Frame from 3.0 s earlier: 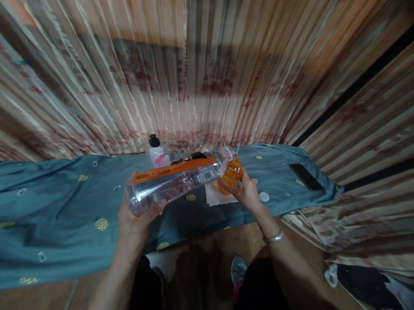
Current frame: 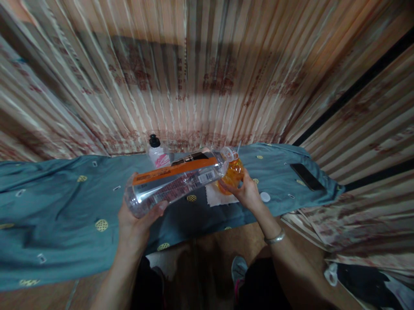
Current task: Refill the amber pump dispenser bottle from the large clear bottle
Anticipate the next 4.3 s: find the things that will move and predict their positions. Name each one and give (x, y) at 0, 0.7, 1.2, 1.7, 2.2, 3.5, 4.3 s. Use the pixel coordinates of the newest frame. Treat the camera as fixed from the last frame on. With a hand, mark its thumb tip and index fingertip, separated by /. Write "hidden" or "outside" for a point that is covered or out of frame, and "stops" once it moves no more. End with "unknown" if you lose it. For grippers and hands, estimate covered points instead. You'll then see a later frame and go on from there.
left hand: (166, 201)/(143, 181) (167, 201)/(145, 184) (169, 201)/(144, 182) (171, 199)/(150, 181) (171, 201)/(147, 180) (168, 202)/(147, 182) (171, 202)/(152, 182)

